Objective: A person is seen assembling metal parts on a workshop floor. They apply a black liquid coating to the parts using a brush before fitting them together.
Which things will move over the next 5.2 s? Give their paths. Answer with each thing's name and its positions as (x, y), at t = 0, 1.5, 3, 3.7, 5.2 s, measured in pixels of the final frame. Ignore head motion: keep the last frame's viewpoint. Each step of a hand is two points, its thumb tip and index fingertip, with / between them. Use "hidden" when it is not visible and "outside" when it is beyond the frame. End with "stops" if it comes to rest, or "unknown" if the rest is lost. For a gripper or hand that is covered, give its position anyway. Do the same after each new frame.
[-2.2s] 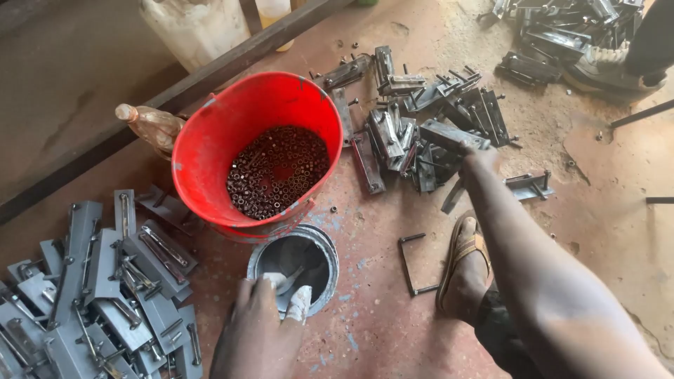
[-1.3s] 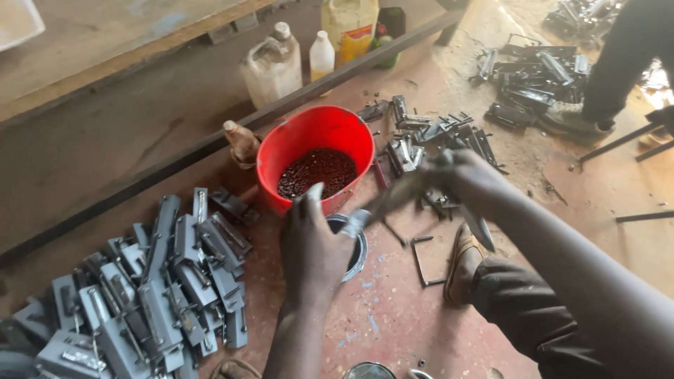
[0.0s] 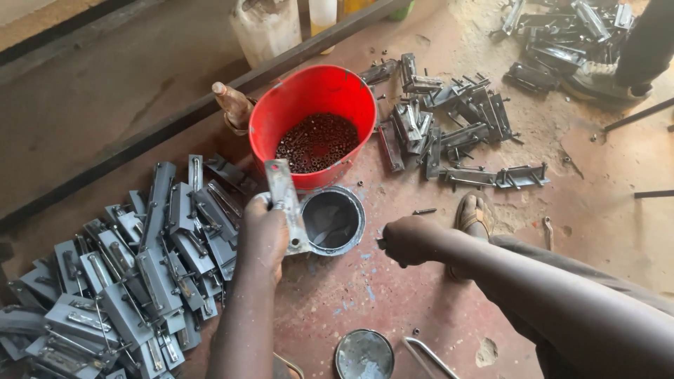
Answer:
metal angle bracket with holes: (286, 206) (270, 187) (249, 171) (300, 177) (309, 179)
gray paint brush: hidden (348, 203) (360, 180) (349, 152) (335, 144)
U-shaped metal bar with two bolts: (382, 243) (372, 281) stops
left hand: (292, 204)/(283, 196) (231, 208)/(233, 196) (213, 205)/(211, 189) (273, 199)/(276, 191) (274, 202)/(277, 194)
right hand: (395, 253)/(402, 251) (332, 194)/(339, 207) (391, 145)/(377, 164) (366, 144)/(370, 144) (351, 126)/(357, 127)

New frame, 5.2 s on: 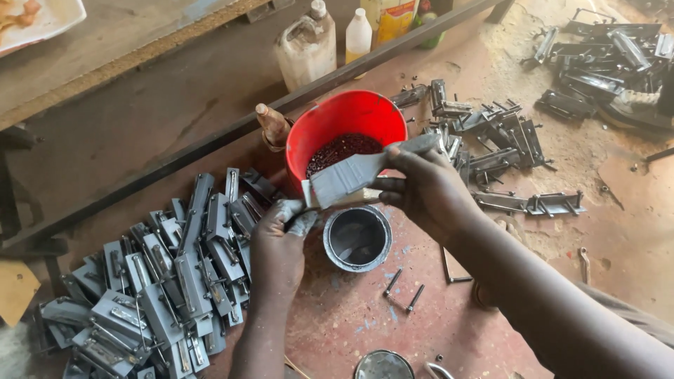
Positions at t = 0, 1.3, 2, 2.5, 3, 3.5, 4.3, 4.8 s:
metal angle bracket with holes: (342, 197) (312, 204) (318, 211) (317, 200) (314, 198) (313, 199) (318, 195) (359, 207)
gray paint brush: (373, 165) (411, 151) (364, 172) (412, 158) (402, 158) (408, 148) (407, 158) (366, 164)
left hand: (314, 216)/(317, 209) (271, 214)/(274, 211) (292, 212)/(296, 213) (273, 212)/(279, 211) (272, 212)/(275, 209) (268, 214)/(272, 210) (276, 205)/(280, 202) (322, 212)/(330, 209)
right hand: (389, 150)/(394, 150) (422, 139)/(428, 140) (370, 159)/(374, 158) (412, 151)/(418, 146) (405, 149)/(412, 144) (410, 139)/(414, 135) (409, 146)/(417, 146) (372, 154)/(372, 148)

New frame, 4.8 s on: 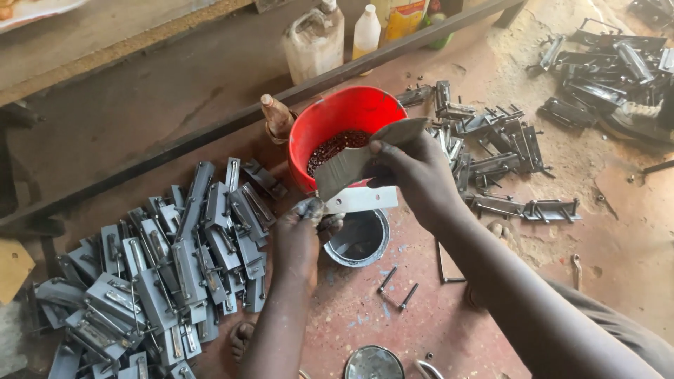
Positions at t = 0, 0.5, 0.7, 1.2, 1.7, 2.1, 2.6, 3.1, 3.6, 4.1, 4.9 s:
metal angle bracket with holes: (356, 200) (315, 185) (314, 192) (342, 194) (294, 232) (300, 225) (291, 257) (325, 311) (323, 306) (316, 272) (331, 181)
gray paint brush: (366, 157) (424, 145) (409, 151) (392, 166) (413, 158) (412, 154) (402, 163) (385, 182) (382, 183) (391, 163) (379, 152)
left hand: (319, 203)/(328, 201) (282, 195)/(285, 190) (284, 204)/(288, 193) (300, 203)/(306, 189) (276, 232)/(287, 222) (296, 234)/(296, 233) (283, 259)/(280, 260) (311, 303)/(316, 291) (307, 316)/(312, 312) (294, 272)/(302, 268) (292, 180)/(303, 178)
right hand: (373, 147)/(373, 141) (418, 143)/(420, 135) (409, 142)/(413, 140) (400, 154)/(402, 155) (411, 149)/(413, 148) (410, 145)/(411, 148) (402, 149)/(401, 154) (386, 172)/(388, 173) (384, 173)/(383, 173) (397, 150)/(396, 150) (386, 147)/(388, 137)

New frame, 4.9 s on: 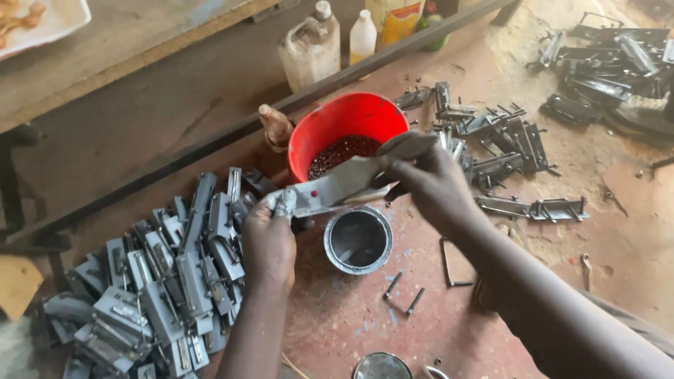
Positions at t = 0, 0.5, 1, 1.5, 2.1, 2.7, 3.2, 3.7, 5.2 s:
metal angle bracket with holes: (329, 196) (309, 191) (330, 207) (313, 195) (338, 206) (344, 197) (333, 202) (330, 212) (321, 195)
gray paint brush: (376, 165) (398, 159) (369, 172) (404, 160) (397, 175) (381, 188) (388, 180) (366, 187) (411, 167)
left hand: (288, 197)/(300, 193) (269, 194)/(274, 192) (285, 204)/(293, 200) (264, 197)/(270, 195) (319, 209)/(324, 204) (320, 208)/(328, 204) (290, 205)/(298, 200) (315, 206)/(323, 202) (269, 195)/(273, 189)
right hand: (383, 160)/(385, 150) (402, 157)/(402, 154) (373, 167)/(369, 157) (408, 152)/(410, 146) (401, 158)/(401, 160) (391, 164)/(390, 169) (396, 160)/(397, 167) (368, 176)/(359, 177) (421, 148)/(419, 149)

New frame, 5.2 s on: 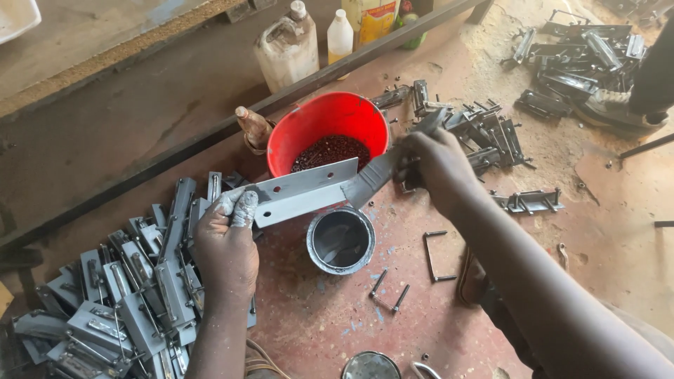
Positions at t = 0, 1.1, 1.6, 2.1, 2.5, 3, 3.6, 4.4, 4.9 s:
metal angle bracket with holes: (302, 193) (329, 200) (302, 204) (307, 215) (339, 223) (327, 218) (331, 216) (285, 189) (286, 185)
gray paint brush: (391, 161) (346, 167) (369, 167) (336, 221) (359, 187) (367, 156) (350, 168) (356, 170) (402, 237)
left hand: (248, 195)/(253, 188) (277, 206)/(287, 201) (274, 211)/(282, 207) (295, 214)/(305, 212) (300, 222)/(319, 211) (292, 215)/(303, 208) (295, 212)/(297, 207) (250, 200)/(248, 196) (250, 191)/(252, 189)
right hand: (400, 142)/(399, 143) (348, 160)/(348, 154) (361, 177)/(358, 162) (325, 224)/(322, 218) (338, 202)/(334, 199) (385, 126)/(378, 150) (355, 142)/(352, 166) (367, 150)/(364, 162) (392, 239)/(401, 249)

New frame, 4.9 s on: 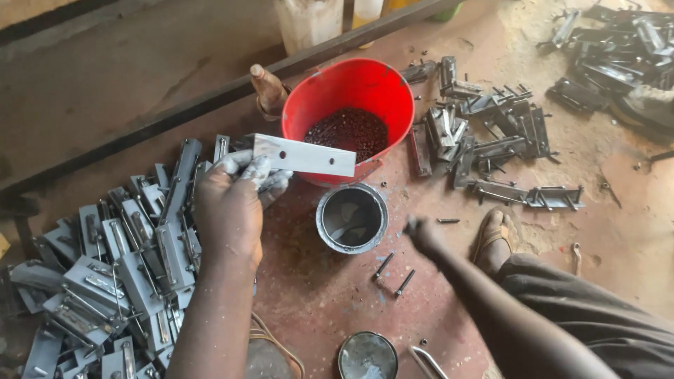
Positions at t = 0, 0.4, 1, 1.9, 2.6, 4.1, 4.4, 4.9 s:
metal angle bracket with holes: (304, 157) (319, 166) (345, 181) (337, 196) (360, 207) (350, 188) (340, 197) (318, 228)
gray paint brush: (411, 224) (385, 291) (485, 175) (427, 222) (397, 192) (395, 264) (416, 251) (378, 202)
U-shaped metal bar with two bolts: (389, 282) (391, 276) (449, 158) hidden (368, 286) (403, 230) (371, 220) (334, 242)
left hand: (264, 160)/(266, 158) (282, 167)/(287, 162) (310, 169)/(317, 162) (297, 176)/(302, 169) (335, 178)/(341, 175) (365, 197)/(380, 223) (350, 204)/(346, 233) (330, 237)/(301, 259)
right hand: (401, 225)/(408, 236) (386, 294)/(388, 285) (440, 148)/(452, 126) (390, 190)/(379, 160) (366, 208)/(364, 187) (352, 210)/(351, 212) (369, 208)/(364, 229) (381, 188)/(381, 206)

